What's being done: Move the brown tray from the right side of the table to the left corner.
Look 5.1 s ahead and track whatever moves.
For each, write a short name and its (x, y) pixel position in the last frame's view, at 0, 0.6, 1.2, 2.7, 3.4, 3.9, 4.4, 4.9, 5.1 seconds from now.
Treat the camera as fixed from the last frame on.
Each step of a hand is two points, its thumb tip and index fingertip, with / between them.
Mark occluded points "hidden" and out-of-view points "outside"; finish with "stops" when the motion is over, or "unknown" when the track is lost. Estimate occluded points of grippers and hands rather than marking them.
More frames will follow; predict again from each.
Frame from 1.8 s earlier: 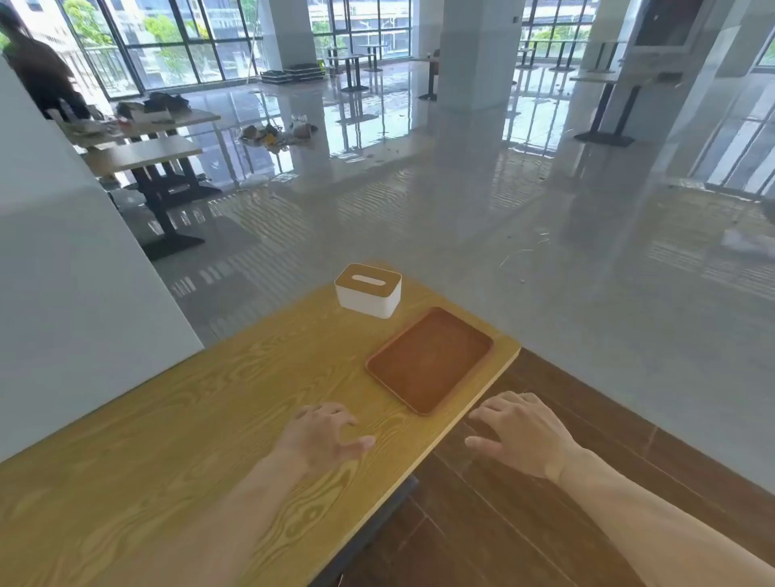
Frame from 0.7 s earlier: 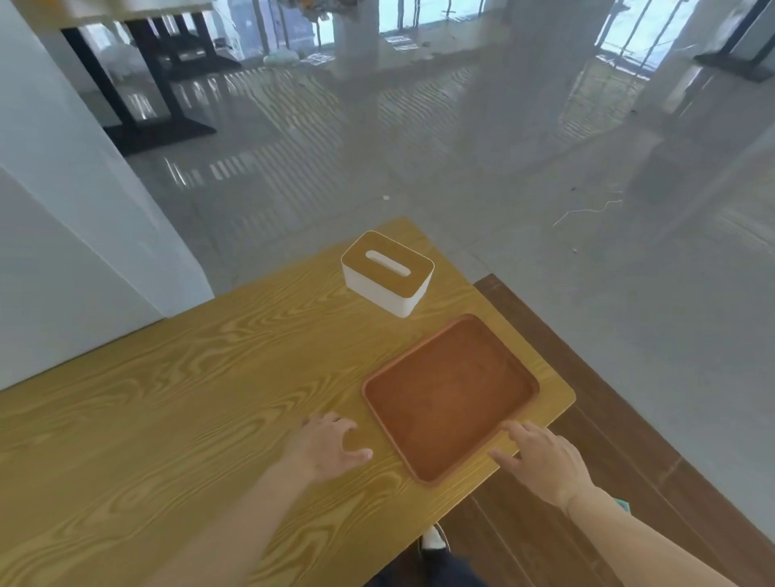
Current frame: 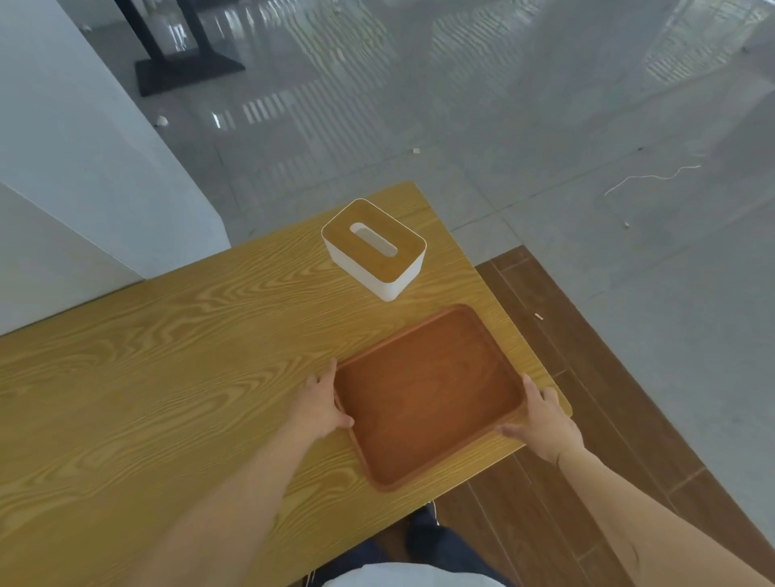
brown wooden tray: (429, 396) (414, 392) (304, 429) (37, 548) (83, 419) (93, 380) (92, 368) stops
left hand: (354, 425)/(329, 356) (331, 438)/(308, 366) (204, 521)/(146, 480) outside outside outside (11, 384)/(3, 388) (28, 449)/outside (35, 448)/outside
right hand: (493, 429)/(527, 372) (484, 419)/(493, 393) (388, 436)/(390, 401) (131, 565)/(164, 511) (139, 446)/(173, 429) (136, 408)/(160, 410) (146, 392)/(176, 407) (152, 399)/(189, 348) (151, 393)/(185, 346)

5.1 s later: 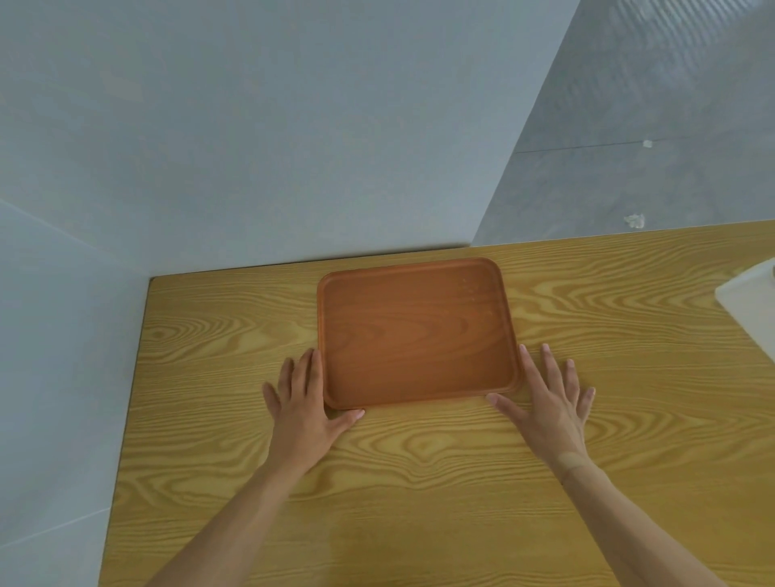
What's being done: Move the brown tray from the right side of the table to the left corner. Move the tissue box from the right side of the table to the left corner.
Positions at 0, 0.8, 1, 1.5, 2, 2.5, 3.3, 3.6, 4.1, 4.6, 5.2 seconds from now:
brown wooden tray: (418, 333) (408, 314) stops
white tissue box with wooden lid: (753, 301) (753, 301) (753, 301) (753, 301) (753, 301) (753, 301) (753, 301) (753, 301) (764, 306) (762, 316) outside
left hand: (363, 407)/(312, 351) (345, 408)/(305, 359) (348, 453)/(319, 414) (407, 502)/(394, 451) outside/(633, 555) outside outside outside (771, 321)/outside outside outside
right hand: (489, 392)/(523, 346) (485, 378)/(514, 343) (504, 412)/(514, 385) (597, 526)/(589, 482) outside outside outside outside outside outside outside

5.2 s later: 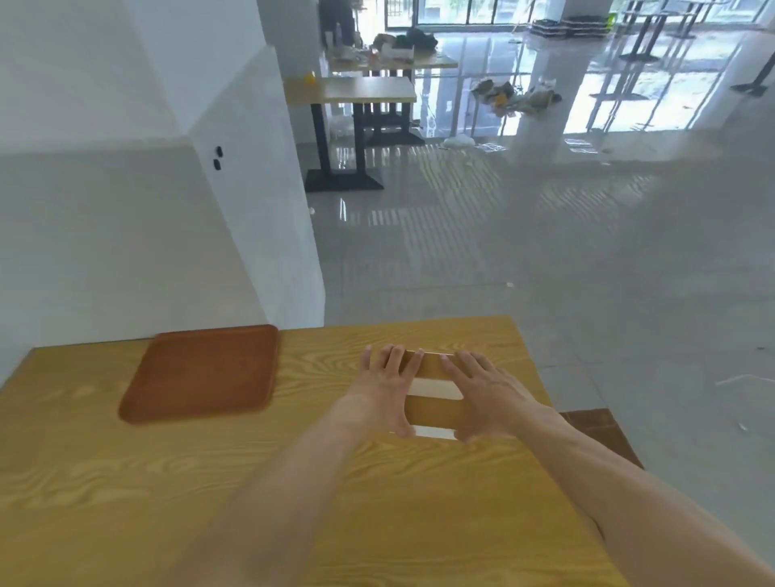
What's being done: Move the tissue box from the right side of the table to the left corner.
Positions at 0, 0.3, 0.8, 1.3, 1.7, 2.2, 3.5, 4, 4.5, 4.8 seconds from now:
white tissue box with wooden lid: (434, 392) (381, 443) (215, 568) outside outside outside outside outside outside outside
left hand: (413, 435)/(418, 350) (369, 506)/(358, 395) outside/(153, 518) outside outside outside outside outside outside outside
right hand: (454, 436)/(441, 349) (415, 490)/(386, 385) outside/(193, 501) outside outside outside outside outside outside outside

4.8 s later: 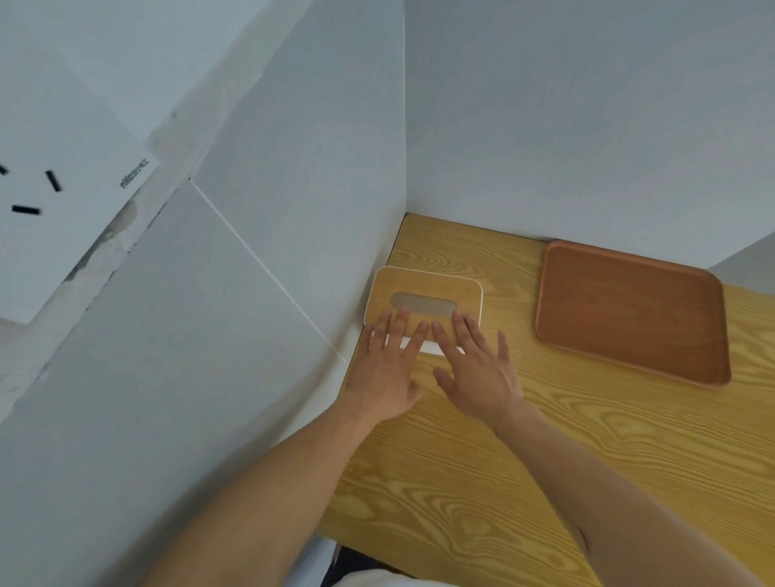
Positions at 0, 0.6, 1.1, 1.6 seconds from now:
white tissue box with wooden lid: (424, 309) (431, 257) (440, 224) (440, 221)
left hand: (416, 376)/(422, 317) (417, 316)/(430, 263) (420, 281)/(440, 231) (418, 278)/(439, 226)
right hand: (435, 364)/(438, 316) (451, 309)/(444, 264) (463, 274)/(452, 231) (463, 268)/(451, 223)

